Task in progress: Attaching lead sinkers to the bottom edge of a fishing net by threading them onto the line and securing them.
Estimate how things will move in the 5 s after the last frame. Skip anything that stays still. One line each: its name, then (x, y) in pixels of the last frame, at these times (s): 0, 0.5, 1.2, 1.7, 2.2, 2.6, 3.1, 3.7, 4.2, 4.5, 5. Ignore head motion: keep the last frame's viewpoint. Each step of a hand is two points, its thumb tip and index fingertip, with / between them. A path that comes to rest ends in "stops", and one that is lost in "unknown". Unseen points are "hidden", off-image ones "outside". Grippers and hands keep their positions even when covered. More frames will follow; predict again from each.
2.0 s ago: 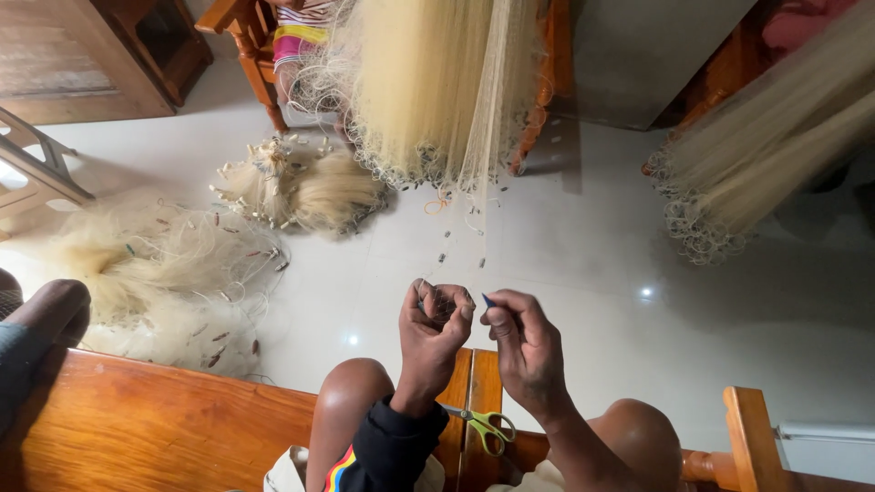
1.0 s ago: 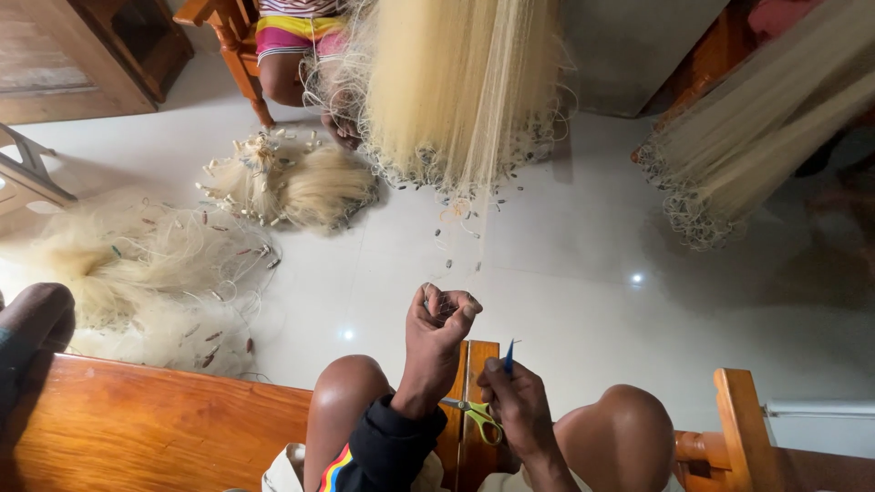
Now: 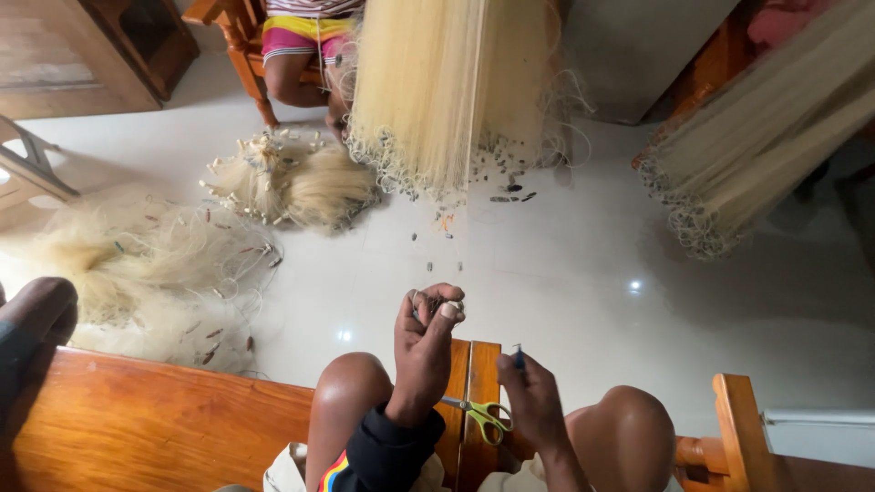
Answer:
blue netting needle: (518, 358) (501, 449) (442, 300) (445, 305) (429, 309) (545, 327) (506, 322) (510, 433) (532, 422) (503, 308) (466, 294)
cream fishing net with sinker line: (440, 109) (421, 103) (434, 102) (437, 95) (435, 98) (423, 105) (410, 102) (425, 104) (440, 105) (442, 105) (426, 106)
left hand: (451, 314)/(428, 321) (452, 337)/(418, 330) (409, 300)/(403, 313) (415, 303)/(407, 316) (425, 302)/(431, 297) (414, 290)/(414, 304) (418, 299)/(404, 308) (444, 309)/(408, 318) (427, 304)/(403, 316) (428, 312)/(410, 314) (426, 309)/(411, 310)
right hand: (503, 362)/(500, 387) (478, 477)/(471, 437) (451, 296)/(455, 292) (458, 300)/(468, 297) (433, 325)/(434, 291) (515, 323)/(506, 317) (495, 337)/(497, 318) (484, 433)/(475, 431) (491, 413)/(482, 406) (520, 309)/(503, 285) (484, 287)/(481, 279)

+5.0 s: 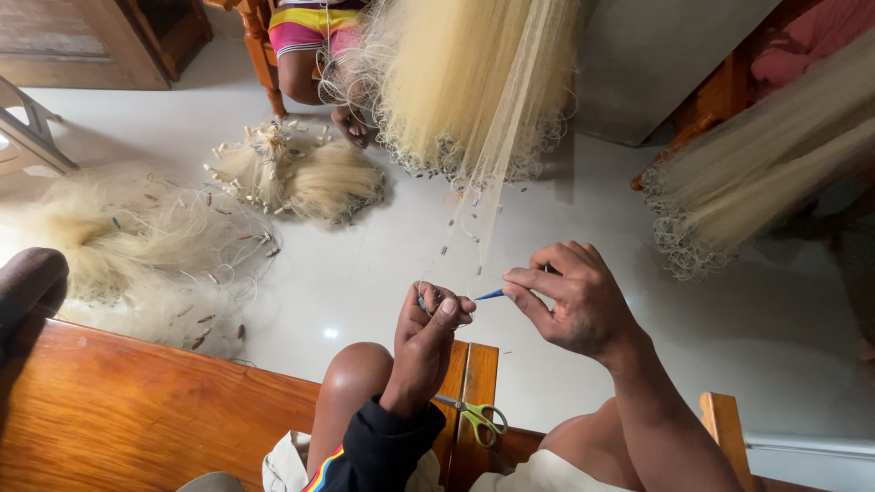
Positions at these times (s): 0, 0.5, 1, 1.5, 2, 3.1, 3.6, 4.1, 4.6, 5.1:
blue netting needle: (492, 294) (488, 295) (457, 325) (521, 437) hidden (466, 298) (622, 352) (533, 363) (563, 372) (558, 404)
left hand: (450, 305)/(435, 306) (448, 299)/(434, 300) (461, 308)/(476, 297) (417, 294)/(422, 298) (441, 294)/(432, 292) (435, 286)/(441, 300) (474, 331)/(456, 326) (475, 329)/(459, 325) (477, 326)/(459, 323) (477, 325)/(457, 330)
right hand: (510, 288)/(507, 280) (504, 281)/(508, 286) (459, 337)/(456, 312) (497, 417)/(494, 410) (687, 475)/(628, 452) (480, 293)/(474, 287) (589, 359)/(590, 336) (516, 377)/(500, 370) (537, 384)/(517, 373) (509, 400)/(499, 396)

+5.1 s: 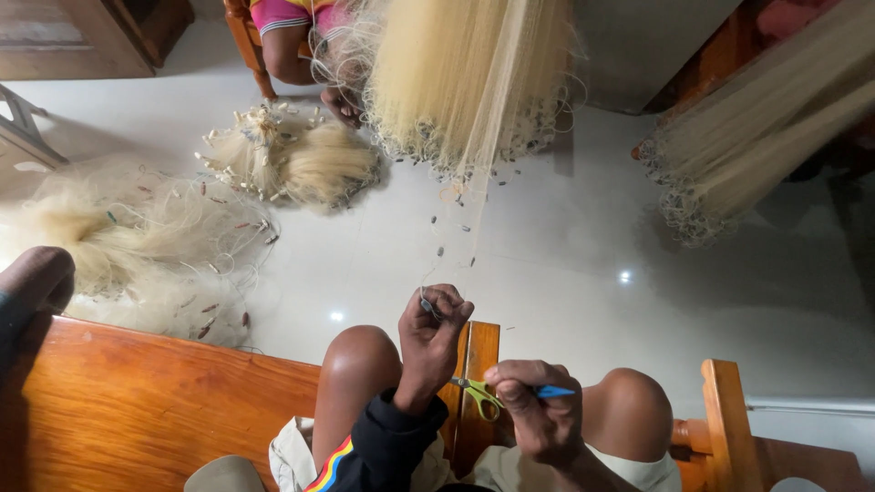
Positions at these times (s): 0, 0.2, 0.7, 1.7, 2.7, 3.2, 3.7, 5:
blue netting needle: (551, 392) (523, 399) (472, 305) (466, 285) (525, 304) (519, 405) (555, 397) (482, 288)
left hand: (470, 313)/(450, 319) (468, 313)/(448, 314) (430, 295)/(434, 303) (434, 276)/(444, 280) (436, 289)/(439, 298) (468, 310)/(444, 320) (464, 312)/(447, 314) (451, 266)/(451, 289)
right hand: (502, 389)/(491, 385) (482, 400)/(471, 389) (485, 306)/(486, 295) (463, 296)/(477, 257) (519, 325)/(523, 295) (500, 411)/(491, 400) (516, 394)/(505, 390) (494, 288)/(488, 291)

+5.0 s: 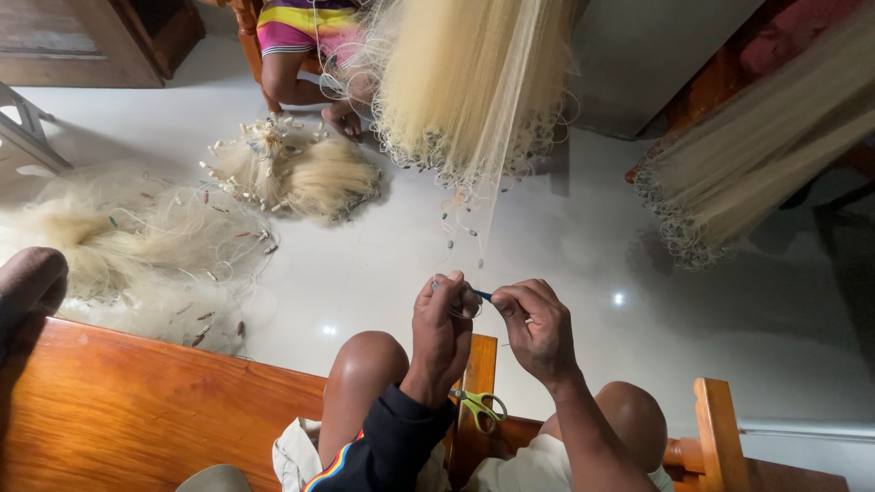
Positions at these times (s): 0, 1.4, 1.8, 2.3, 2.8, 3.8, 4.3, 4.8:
blue netting needle: (484, 295) (529, 344) (511, 403) (539, 434) (562, 351) (588, 284) (467, 272) (402, 272)
cream fishing net with sinker line: (468, 102) (458, 107) (470, 105) (493, 112) (496, 100) (488, 68) (503, 74) (492, 80)
left hand: (454, 273)/(454, 295) (459, 306)/(456, 312) (460, 306)/(458, 316) (488, 305)/(485, 318) (441, 294)/(451, 290) (486, 299)/(468, 285) (491, 279)/(508, 285) (431, 270)/(442, 276)
right hand: (496, 295)/(490, 298) (512, 354)/(503, 335) (493, 406)/(478, 403) (497, 427)/(492, 420) (546, 359)/(532, 341) (581, 291)/(584, 278) (509, 273)/(511, 251) (478, 400)/(475, 372)

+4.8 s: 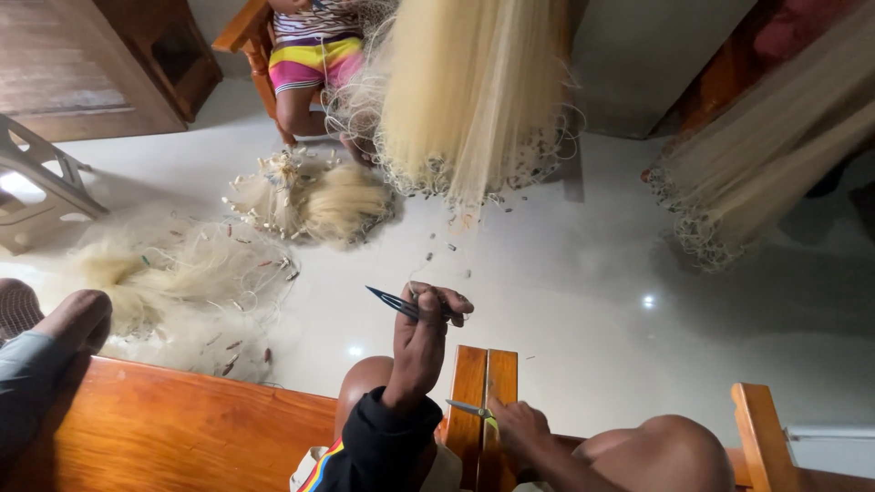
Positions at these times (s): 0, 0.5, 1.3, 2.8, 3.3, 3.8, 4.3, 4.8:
blue netting needle: (396, 302) (397, 306) (410, 306) (419, 308) (413, 303) (417, 280) (483, 288) (617, 275)
green-handled scissors: (484, 414) (493, 419) (561, 311) (544, 304) (548, 305) (495, 418) (497, 443) (497, 443)
cream fishing net with sinker line: (468, 109) (446, 110) (426, 111) (442, 112) (437, 110) (450, 109) (455, 89) (467, 76)
left hand: (424, 299)/(437, 303) (437, 305)/(440, 306) (458, 306)/(455, 308) (462, 309)/(461, 313) (455, 304)/(464, 306) (442, 283)/(454, 280) (504, 287)/(512, 284) (578, 284)/(579, 282)
right hand: (497, 419)/(491, 389) (511, 425)/(511, 412) (598, 326)/(573, 288) (593, 309)/(555, 275) (580, 324)/(558, 285) (506, 420)/(505, 424) (502, 410)/(501, 405) (617, 274)/(597, 281)

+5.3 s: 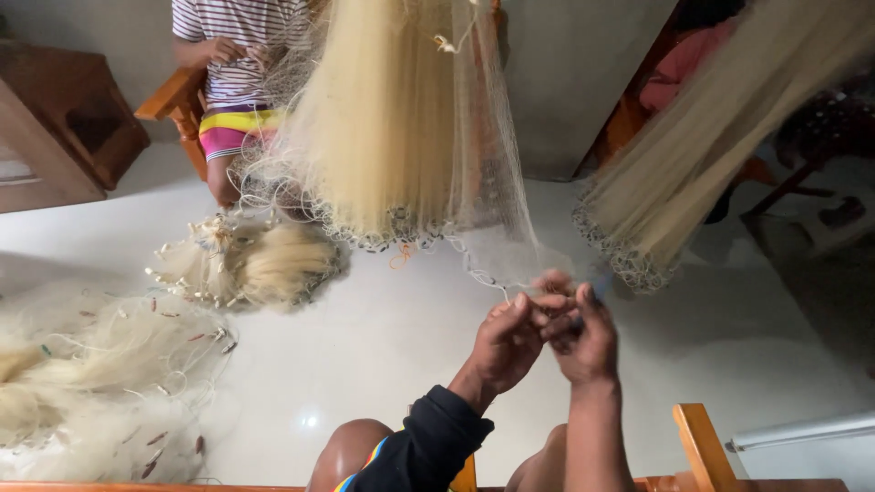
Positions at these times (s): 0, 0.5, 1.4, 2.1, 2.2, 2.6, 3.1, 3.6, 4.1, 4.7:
blue netting needle: (596, 290) (681, 311) (689, 316) (661, 297) (617, 296) (614, 304) (695, 322) (689, 313) (701, 316) (613, 302)
cream fishing net with sinker line: (403, 137) (412, 143) (427, 152) (417, 155) (421, 154) (428, 149) (446, 142) (435, 149) (426, 165) (419, 163)
left hand: (518, 294)/(543, 308) (456, 274)/(462, 264) (447, 311)/(443, 308) (505, 335)/(499, 332) (527, 339)/(520, 334) (577, 336)/(569, 327) (455, 261)/(461, 255) (470, 336)/(474, 332) (471, 342)/(477, 337) (513, 343)/(512, 335)
right hand: (597, 285)/(550, 290) (662, 286)/(650, 279) (676, 292)/(664, 290) (639, 288)/(631, 289) (603, 290)/(592, 302) (590, 298)/(569, 300) (675, 299)/(663, 296) (674, 290)/(663, 290) (684, 293)/(672, 292) (602, 296)/(585, 308)

